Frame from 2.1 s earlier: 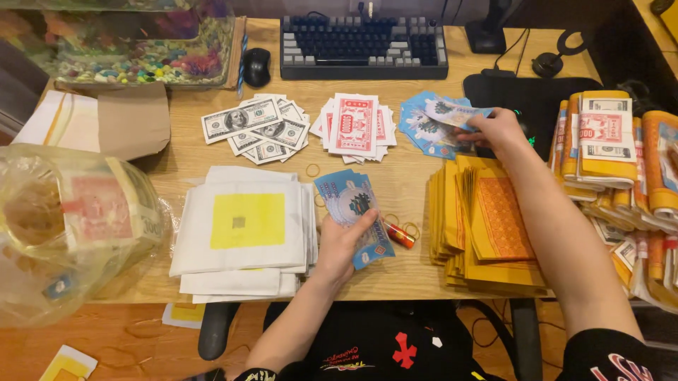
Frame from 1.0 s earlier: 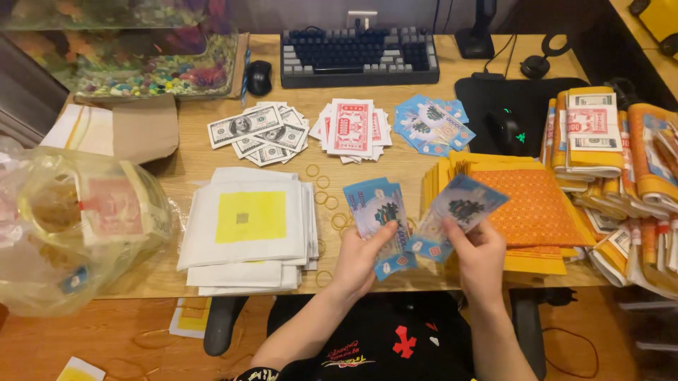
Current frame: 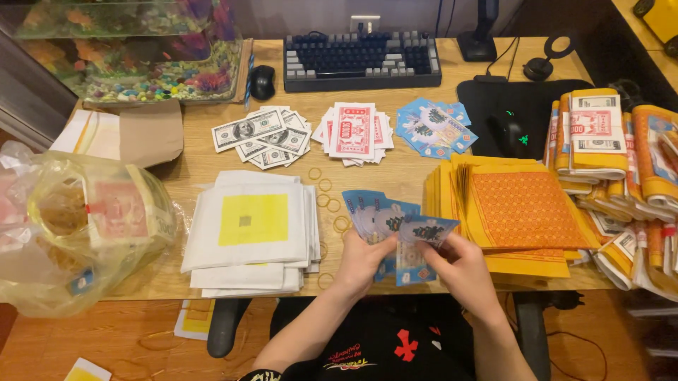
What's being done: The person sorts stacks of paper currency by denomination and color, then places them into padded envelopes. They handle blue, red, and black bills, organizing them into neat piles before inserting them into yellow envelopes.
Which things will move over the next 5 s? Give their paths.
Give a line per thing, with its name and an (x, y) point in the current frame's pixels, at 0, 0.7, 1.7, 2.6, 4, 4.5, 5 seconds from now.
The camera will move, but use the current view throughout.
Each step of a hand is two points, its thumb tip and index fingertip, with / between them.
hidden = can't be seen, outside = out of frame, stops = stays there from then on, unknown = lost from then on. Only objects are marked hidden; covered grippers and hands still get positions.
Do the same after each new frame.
stack of blue bills: (373, 222) (381, 230) (391, 232) (387, 228) (402, 235) (345, 216) (330, 208)
small bunch of blue bills: (421, 246) (452, 225) (451, 224) (448, 235) (494, 234) (397, 227) (387, 188)
left hand: (402, 234)/(396, 222) (404, 233)/(401, 226) (417, 245)/(409, 230) (417, 246)/(408, 236) (427, 260)/(422, 245) (383, 224)/(370, 210) (362, 202)/(348, 188)
right hand: (419, 245)/(414, 237) (444, 227)/(452, 218) (435, 232)/(440, 222) (421, 243)/(434, 227) (473, 239)/(470, 220) (418, 250)/(415, 230) (418, 191)/(415, 182)

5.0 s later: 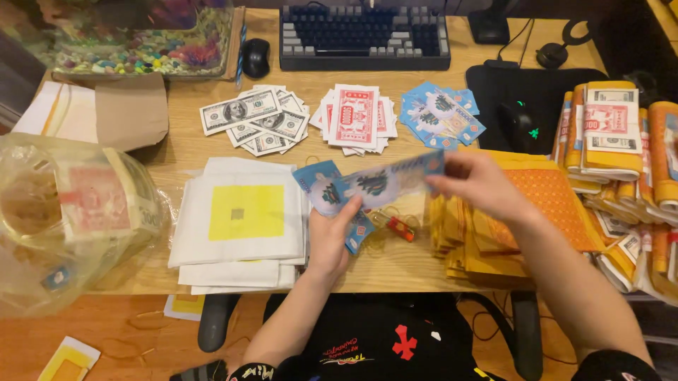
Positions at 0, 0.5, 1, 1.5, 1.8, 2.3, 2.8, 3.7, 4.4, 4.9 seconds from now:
stack of blue bills: (332, 201) (350, 198) (351, 200) (353, 199) (355, 200) (357, 201) (391, 233) (388, 227) stops
small bunch of blue bills: (392, 180) (454, 104) (446, 109) stops
small bunch of blue bills: hidden hidden hidden hidden hidden hidden hidden (466, 259) (436, 231) (458, 236)
black mouse with green logo: (518, 125) (514, 112) (511, 103) (517, 105) (519, 105) (520, 104) (532, 120) stops
left hand: (367, 196)/(351, 179) (372, 198)/(375, 199) (373, 199)/(375, 198) (374, 200)/(369, 196) (377, 200)/(371, 188) (377, 201)/(372, 189) (425, 236)/(413, 223) (407, 233)/(402, 216) (416, 244)/(413, 230) (409, 232)/(407, 230)
right hand: (427, 185)/(425, 175) (476, 100)/(475, 103) (498, 115)/(524, 89) (509, 117)/(522, 90) (507, 120)/(523, 93) (504, 116)/(528, 87) (393, 266)/(408, 191) (466, 236)/(460, 228) (432, 234)/(429, 222) (457, 246)/(470, 225)

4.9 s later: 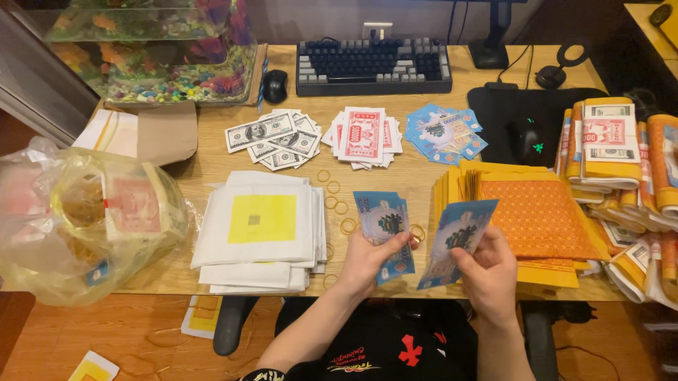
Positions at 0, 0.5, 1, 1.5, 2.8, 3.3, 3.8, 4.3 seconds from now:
stack of blue bills: (386, 231) (397, 238) (395, 236) (395, 236) (418, 240) (345, 210) (348, 207) (342, 206)
small bunch of blue bills: (458, 241) (445, 249) (449, 240) (482, 257) (480, 258) (404, 231) (473, 105) (451, 134)
left hand: (409, 235)/(408, 234) (420, 251)/(417, 239) (416, 246)/(416, 239) (411, 238)/(414, 240) (431, 250)/(443, 242) (380, 221)/(367, 205) (369, 203)/(364, 202) (353, 193)/(361, 194)
right hand: (456, 251)/(469, 231) (437, 245)/(438, 239) (429, 248)/(440, 234) (472, 253)/(452, 240) (440, 258)/(435, 244) (415, 251)/(415, 241) (463, 117)/(476, 117) (454, 138)/(470, 130)

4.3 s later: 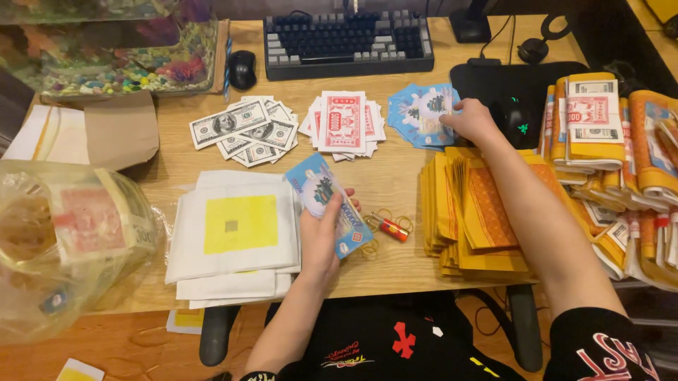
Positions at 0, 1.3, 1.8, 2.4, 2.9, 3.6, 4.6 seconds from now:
stack of blue bills: (328, 204) (382, 235) (377, 231) (383, 235) (382, 233) (390, 233) (394, 231)
small bunch of blue bills: (435, 113) (445, 123) stops
small bunch of blue bills: hidden (451, 263) (415, 266) (455, 228) (418, 256) (445, 241) (469, 240)
left hand: (340, 191)/(348, 190) (398, 235)/(406, 237) (412, 245)/(404, 230) (404, 238)/(402, 225) (423, 252)/(411, 235) (413, 241)/(408, 231) (411, 242)/(408, 238)
right hand: (440, 118)/(455, 109) (453, 265)/(454, 245) (415, 266)/(434, 261) (458, 228)/(466, 228) (414, 250)/(419, 233) (430, 236)/(445, 212) (455, 242)/(450, 206)

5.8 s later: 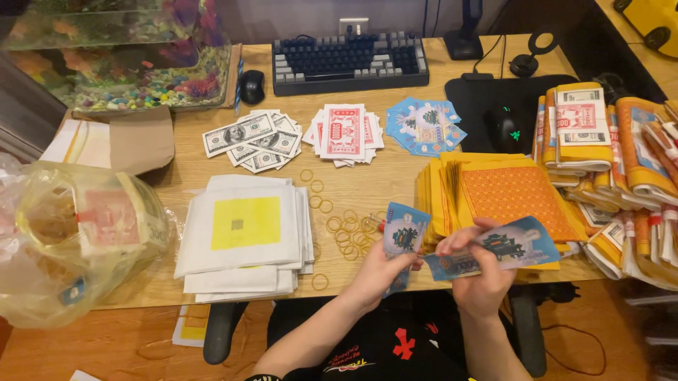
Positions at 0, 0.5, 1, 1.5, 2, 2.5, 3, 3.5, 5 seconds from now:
stack of blue bills: (404, 236) (406, 236) (389, 229) (339, 212) (353, 210) (348, 210) (366, 213) (359, 219) (383, 229)
small bunch of blue bills: (492, 249) (471, 265) (465, 253) (401, 224) (447, 107) (422, 120) stops
small bunch of blue bills: hidden hidden hidden hidden hidden hidden hidden (405, 237) (442, 234)
left hand: (419, 255)/(418, 255) (418, 256)/(414, 248) (404, 243)/(410, 238) (371, 220)/(362, 208) (370, 208)/(370, 207) (369, 207)/(359, 200) (378, 210)/(378, 210) (386, 219)/(375, 210) (397, 227)/(394, 221)
right hand: (472, 246)/(476, 223) (443, 268)/(435, 247) (435, 251)/(423, 241) (423, 247)/(419, 233) (470, 103)/(473, 111) (436, 114)/(446, 113) (381, 219)/(384, 206) (403, 240)/(410, 233) (408, 237)/(422, 219)

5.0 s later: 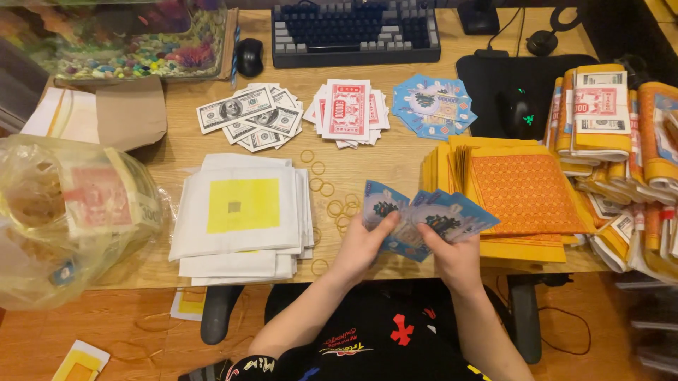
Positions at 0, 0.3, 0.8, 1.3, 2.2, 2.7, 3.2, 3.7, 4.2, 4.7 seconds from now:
stack of blue bills: (388, 215) (395, 214) (410, 225) (408, 223) (366, 215) (342, 192) (362, 189) (180, 107) (176, 148) (184, 131)
small bunch of blue bills: (449, 222) (458, 236) (495, 238) (476, 241) (415, 226) (439, 117) (440, 106) stops
left hand: (402, 214)/(399, 207) (402, 215)/(404, 221) (424, 239)/(421, 237) (417, 233)/(420, 230) (405, 227)/(392, 202) (352, 189)/(365, 184) (376, 199)/(387, 207) (168, 103)/(170, 97) (192, 148)/(181, 151) (245, 187)/(244, 172)
right hand: (414, 224)/(429, 206) (433, 229)/(419, 218) (475, 230)/(480, 210) (451, 250)/(440, 217) (410, 241)/(410, 223) (453, 113)/(457, 101) (452, 92)/(456, 106) (469, 110)/(469, 115) (498, 110)/(493, 112) (513, 191)/(506, 175)

